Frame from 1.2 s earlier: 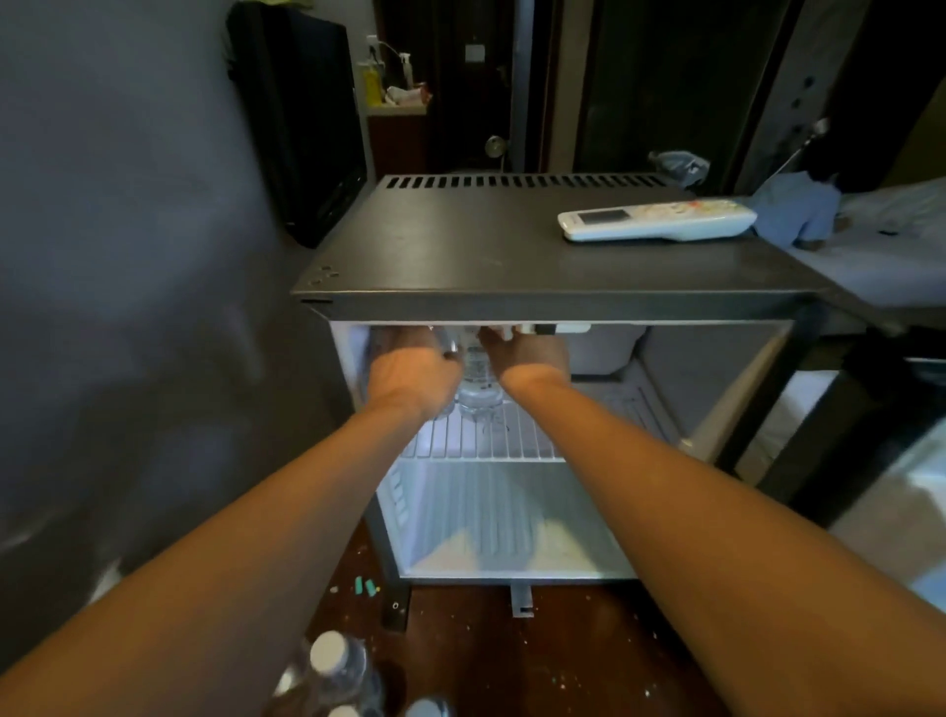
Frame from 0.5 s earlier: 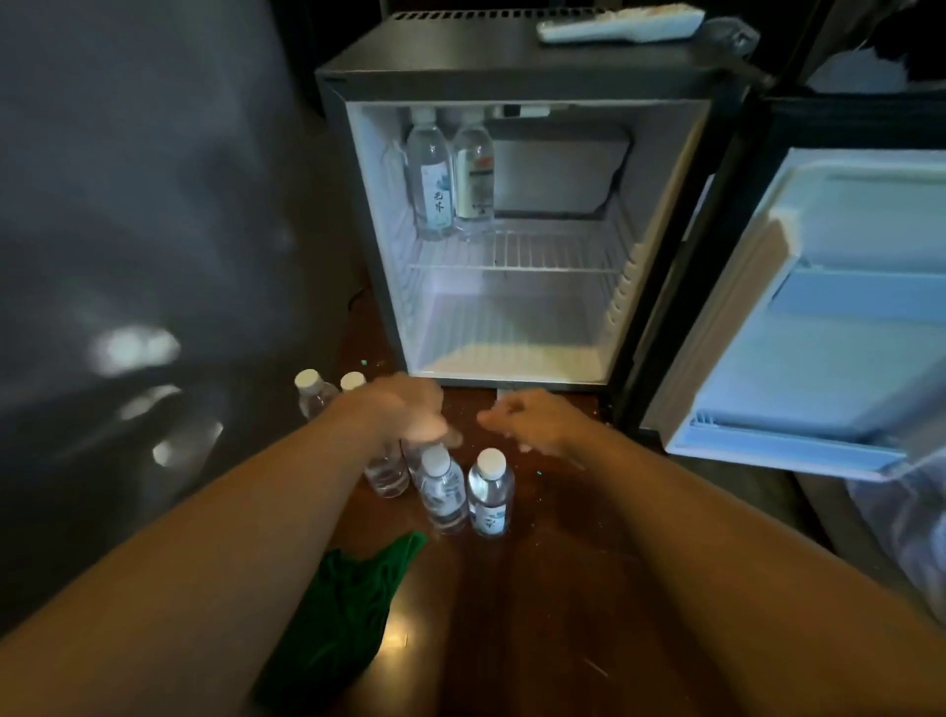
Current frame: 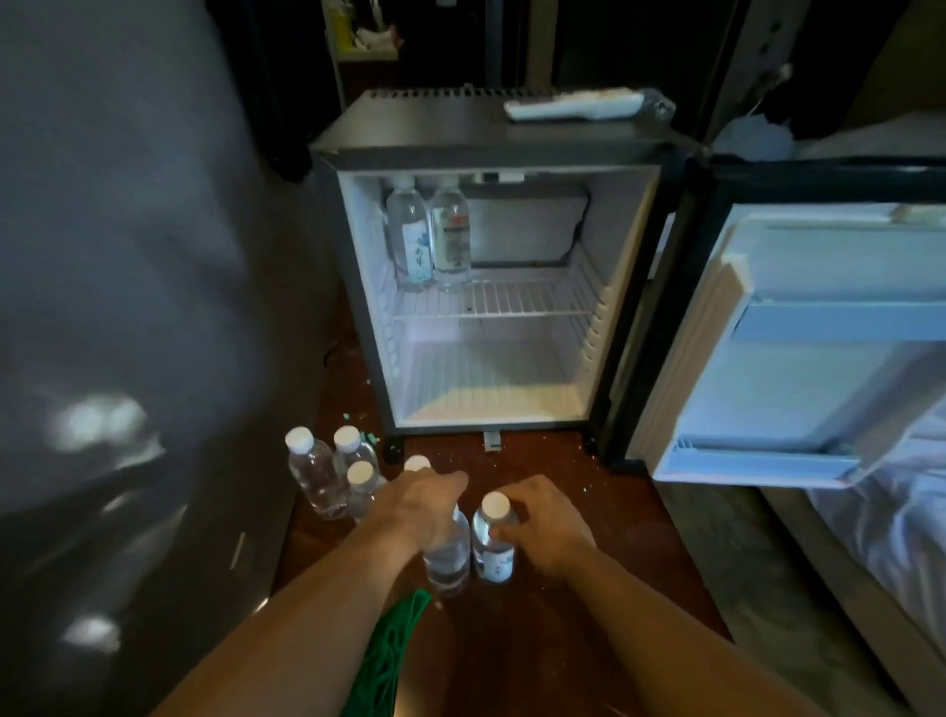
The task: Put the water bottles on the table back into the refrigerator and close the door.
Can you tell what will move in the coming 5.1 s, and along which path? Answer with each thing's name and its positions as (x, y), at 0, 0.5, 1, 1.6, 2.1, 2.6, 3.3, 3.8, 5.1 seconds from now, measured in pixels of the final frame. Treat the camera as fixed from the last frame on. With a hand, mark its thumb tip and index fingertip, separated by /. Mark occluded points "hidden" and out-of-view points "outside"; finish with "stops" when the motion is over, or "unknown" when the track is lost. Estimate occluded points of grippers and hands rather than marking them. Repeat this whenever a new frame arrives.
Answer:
clear water bottle with red and green label: (446, 547) (441, 333) (424, 263) (417, 256) (412, 248) stops
clear water bottle with white and blue label: (494, 538) (504, 348) (471, 256) (453, 256) stops
clear water bottle with white cap: (365, 494) (365, 494) (365, 494) (365, 494) (365, 494) (431, 455) (529, 259) hidden (512, 226)
clear water bottle with white cap: (418, 470) (418, 470) (418, 470) (418, 470) (418, 470) (476, 439) (567, 239) hidden (556, 224)
clear water bottle with white cap: (316, 473) (316, 473) (316, 473) (316, 473) (316, 473) (316, 473) hidden hidden (352, 430)
clear water bottle with white cap: (355, 455) (355, 455) (355, 455) (355, 455) (355, 455) (355, 455) hidden hidden (399, 428)
left hand: (455, 524)/(456, 493) (454, 278)/(430, 272) (427, 206)/(412, 215) (425, 230)/(390, 197) (380, 468)/(362, 466) (448, 398)/(425, 392) (533, 211)/(519, 218) (531, 195)/(515, 194) (377, 398)/(361, 396)
right hand: (491, 530)/(491, 495) (512, 293)/(533, 300) (468, 215)/(481, 222) (444, 212)/(466, 202) (397, 454)/(420, 439) (465, 399)/(482, 390) (565, 216)/(573, 215) (551, 202)/(555, 208) (386, 400)/(397, 397)

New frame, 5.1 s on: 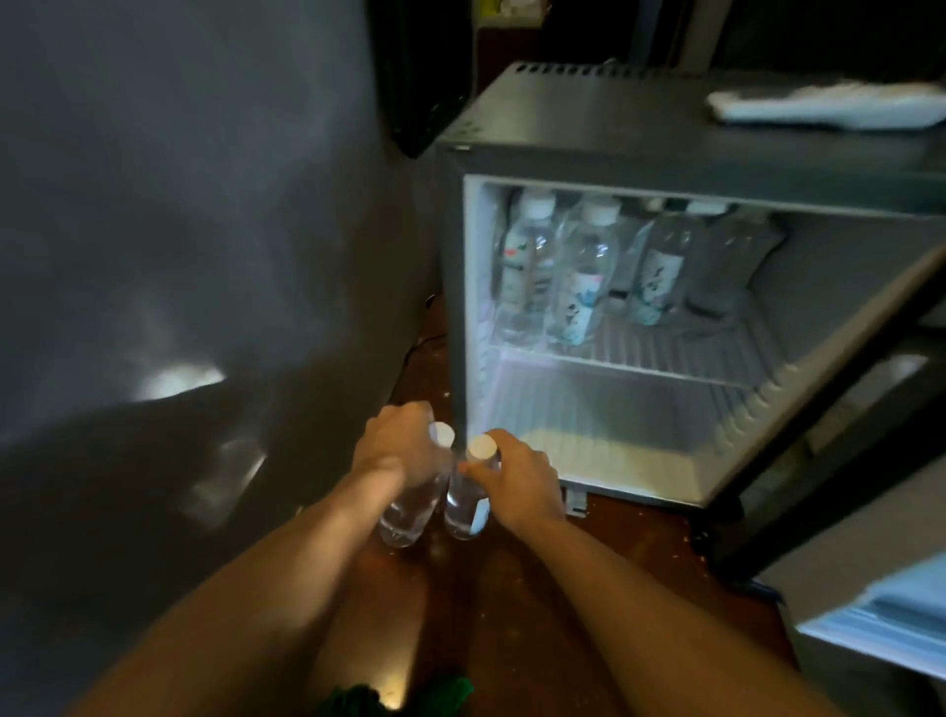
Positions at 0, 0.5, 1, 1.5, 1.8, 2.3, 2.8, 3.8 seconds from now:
clear water bottle with white cap: (415, 491) (675, 350) (680, 292) (694, 299) (694, 299) (694, 299) (694, 299) hidden
clear water bottle with white cap: (470, 489) (754, 342) (722, 299) (737, 292) (737, 292) (737, 292) (737, 292) hidden
mini refrigerator door: (872, 510) (872, 510) (872, 510) (872, 510) (872, 510) (872, 510) outside (625, 428)
left hand: (452, 450)/(433, 441) (687, 294)/(657, 286) (699, 227)/(668, 246) (716, 321)/(689, 338) (797, 268)/(762, 288) (913, 265)/(856, 248) outside/(938, 319) (420, 153)/(355, 170)
right hand: (461, 453)/(475, 446) (772, 292)/(795, 296) (748, 247)/(761, 259) (767, 286)/(765, 300) outside outside outside (619, 264)/(692, 146)

